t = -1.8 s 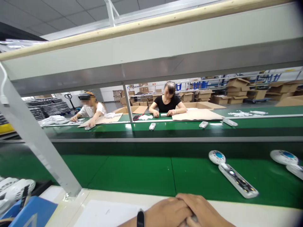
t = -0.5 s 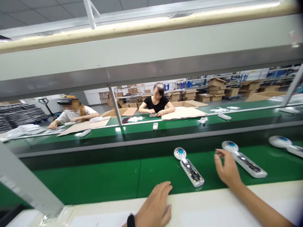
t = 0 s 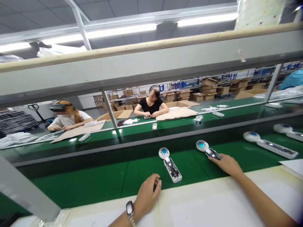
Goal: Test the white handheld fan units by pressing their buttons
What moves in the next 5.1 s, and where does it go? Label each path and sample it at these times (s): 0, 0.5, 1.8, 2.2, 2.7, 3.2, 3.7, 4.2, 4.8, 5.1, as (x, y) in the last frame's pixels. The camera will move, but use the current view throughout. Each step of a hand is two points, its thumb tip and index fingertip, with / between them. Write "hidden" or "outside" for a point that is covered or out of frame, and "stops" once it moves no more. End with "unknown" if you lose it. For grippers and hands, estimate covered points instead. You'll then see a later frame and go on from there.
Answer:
white handheld fan with blue hub: (170, 166) (162, 172) (137, 177) (138, 179) (138, 179) (139, 179) (139, 178) (140, 179) (138, 180) (139, 181)
white handheld fan with blue hub: (211, 153) (192, 175) (145, 173) (145, 175) (149, 174) (146, 175) (146, 174) (147, 175) (144, 176) (144, 177)
left hand: (160, 181)/(161, 179) (170, 168)/(165, 163) (156, 186)/(154, 175) (156, 187)/(155, 175) (156, 187)/(155, 175) (157, 187)/(155, 175) (157, 189)/(156, 175) (157, 187)/(156, 175) (156, 188)/(155, 174) (157, 190)/(155, 174)
right hand: (210, 156)/(216, 160) (186, 159)/(186, 157) (169, 178)/(166, 167) (169, 178)/(166, 168) (169, 178)/(167, 167) (169, 179)/(167, 167) (170, 181)/(167, 167) stops

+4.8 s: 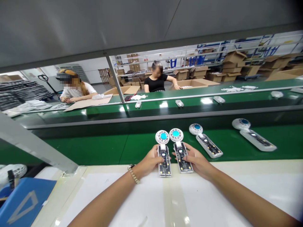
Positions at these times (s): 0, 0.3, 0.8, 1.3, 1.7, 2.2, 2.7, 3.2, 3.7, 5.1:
white handheld fan with blue hub: (164, 154) (165, 156) (166, 170) (174, 184) (176, 182) hidden (125, 145) (105, 150) stops
white handheld fan with blue hub: (181, 151) (183, 153) (188, 170) hidden hidden hidden (238, 138) (221, 143) stops
white handheld fan with blue hub: (206, 141) (206, 141) (206, 141) (206, 141) (206, 141) (206, 141) (206, 141) (145, 144) (159, 157) (171, 163)
white handheld fan with blue hub: (253, 135) (253, 135) (253, 135) (253, 135) (253, 135) (253, 135) (253, 135) (188, 141) (185, 160) (192, 166)
left hand: (167, 160)/(165, 148) (167, 162)/(165, 148) (169, 169)/(167, 150) (170, 174)/(169, 152) (170, 174)/(169, 150) (155, 144)/(166, 151) (130, 136)/(126, 135) (150, 144)/(146, 144) (169, 157)/(164, 151) (174, 168)/(171, 153)
right hand: (182, 156)/(178, 142) (183, 157)/(179, 143) (184, 163)/(181, 146) (188, 170)/(180, 151) (189, 171)/(179, 152) (199, 148)/(189, 160) (228, 134)/(229, 135) (183, 144)/(186, 145) (182, 159)/(180, 147) (185, 166)/(181, 151)

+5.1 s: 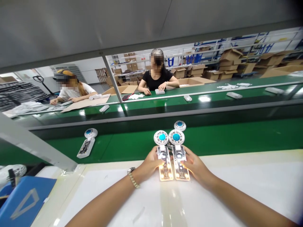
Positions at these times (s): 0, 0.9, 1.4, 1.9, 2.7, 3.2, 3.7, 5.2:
white handheld fan with blue hub: (164, 156) (164, 158) (163, 156) (163, 156) (161, 158) (145, 142) (81, 137) (81, 137)
white handheld fan with blue hub: (179, 156) (180, 157) (178, 156) (178, 156) (183, 159) (190, 138) (135, 139) (135, 139)
left hand: (169, 161)/(166, 149) (168, 163)/(166, 150) (168, 165)/(165, 150) (168, 166)/(165, 150) (161, 150)/(167, 150) (148, 139)/(143, 137) (165, 165)/(170, 160) (171, 178)/(182, 170)
right hand: (179, 159)/(176, 146) (179, 160)/(176, 146) (180, 163)/(176, 146) (180, 163)/(175, 147) (188, 147)/(178, 150) (187, 142)/(187, 134) (186, 159)/(182, 165) (179, 170)/(176, 176)

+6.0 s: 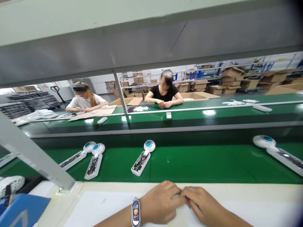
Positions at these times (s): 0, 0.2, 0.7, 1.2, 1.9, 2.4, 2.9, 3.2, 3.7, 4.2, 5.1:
white handheld fan with blue hub: (281, 154) (281, 154) (281, 154) (281, 154) (281, 154) (281, 154) (182, 172) (147, 197) (161, 202) (163, 199) (169, 206)
left hand: (175, 209)/(184, 201) (173, 205)/(184, 201) (175, 205)/(184, 201) (174, 205)/(184, 201) (174, 206)/(185, 200) (175, 204)/(185, 194) (170, 190)/(176, 168) (163, 174)/(165, 158) (161, 176)/(169, 162) (161, 178)/(169, 161) (162, 178)/(169, 162)
right hand: (190, 198)/(183, 205) (189, 198)/(184, 207) (190, 198)/(188, 208) (189, 198)/(182, 205) (189, 198)/(182, 205) (233, 153)/(232, 146) (192, 164)/(194, 161) (175, 178)/(172, 173) (174, 196)/(167, 179) (174, 198)/(166, 179) (175, 201)/(167, 179)

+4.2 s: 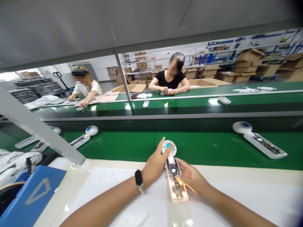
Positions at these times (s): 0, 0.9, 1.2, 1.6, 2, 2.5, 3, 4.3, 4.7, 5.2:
white handheld fan with blue hub: (174, 172) (179, 178) (179, 175) (179, 172) (180, 170) (180, 170) (198, 165) (191, 146) stops
white handheld fan with blue hub: (259, 141) (259, 141) (259, 141) (259, 141) (259, 141) (259, 141) (259, 141) (259, 141) (160, 140) (154, 139)
white handheld fan with blue hub: hidden outside outside outside outside outside outside outside (238, 144) (231, 150)
left hand: (164, 160)/(172, 145) (165, 160)/(173, 146) (164, 160)/(172, 145) (164, 159)/(172, 145) (165, 159)/(173, 146) (165, 159)/(173, 146) (171, 158)/(164, 139) (159, 152)/(160, 144) (160, 147)/(155, 140) (158, 146)/(151, 137)
right hand: (176, 176)/(170, 161) (178, 179)/(171, 160) (178, 182)/(169, 159) (178, 183)/(170, 160) (179, 183)/(170, 160) (179, 181)/(170, 160) (181, 174)/(184, 151) (265, 141)/(262, 136) (232, 138)/(234, 149) (219, 145)/(220, 143)

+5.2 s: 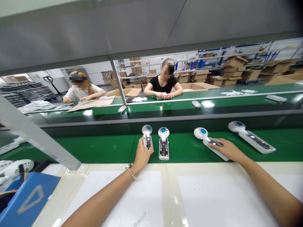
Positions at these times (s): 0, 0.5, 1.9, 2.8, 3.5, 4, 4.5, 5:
white handheld fan with blue hub: (148, 139) (142, 135) (166, 160) (167, 160) (167, 160) (165, 159) (167, 157) (169, 163)
white handheld fan with blue hub: (211, 144) (205, 140) (181, 153) (182, 155) (182, 157) (179, 153) (184, 149) (211, 160)
left hand: (153, 146)/(146, 138) (154, 145)/(146, 136) (170, 167)/(168, 155) (170, 167)/(167, 154) (171, 170)/(167, 154) (170, 171)/(167, 153) (169, 171)/(168, 154) (163, 151)/(169, 161)
right hand: (208, 143)/(210, 141) (199, 142)/(201, 143) (182, 160)/(177, 149) (181, 161)/(178, 148) (183, 166)/(178, 151) (183, 166)/(177, 149) (184, 165)/(178, 148) (193, 147)/(183, 160)

